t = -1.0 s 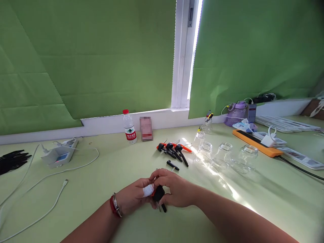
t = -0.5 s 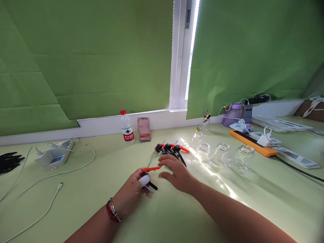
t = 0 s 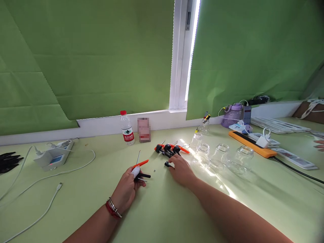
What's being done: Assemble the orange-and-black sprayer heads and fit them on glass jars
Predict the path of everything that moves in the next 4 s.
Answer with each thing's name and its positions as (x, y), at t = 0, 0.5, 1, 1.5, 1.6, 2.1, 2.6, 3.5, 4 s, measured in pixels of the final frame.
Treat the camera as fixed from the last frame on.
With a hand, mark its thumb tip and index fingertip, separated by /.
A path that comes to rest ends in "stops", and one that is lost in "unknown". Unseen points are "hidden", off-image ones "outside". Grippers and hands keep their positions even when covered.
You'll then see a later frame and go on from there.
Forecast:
orange-and-black sprayer head: (138, 173) (136, 171) (139, 171) (141, 174) (141, 174) (142, 175) (145, 169) (146, 169) (143, 174)
black plastic tube piece: (170, 165) (166, 167) (157, 179) (156, 180) (156, 180) (156, 183) (158, 190) stops
left hand: (141, 167)/(142, 170) (138, 165)/(140, 167) (141, 167)/(144, 167) (149, 180)/(147, 166) (149, 180)/(147, 167) (150, 180)/(144, 163) (156, 190)/(143, 160) (145, 180)/(144, 160) (149, 186)/(146, 166)
right hand: (171, 168)/(168, 164) (168, 169)/(163, 170) (158, 180)/(157, 182) (157, 182)/(157, 186) (157, 182)/(156, 186) (154, 186)/(152, 187) (153, 184)/(148, 186) (155, 182)/(149, 186) (156, 182)/(152, 189)

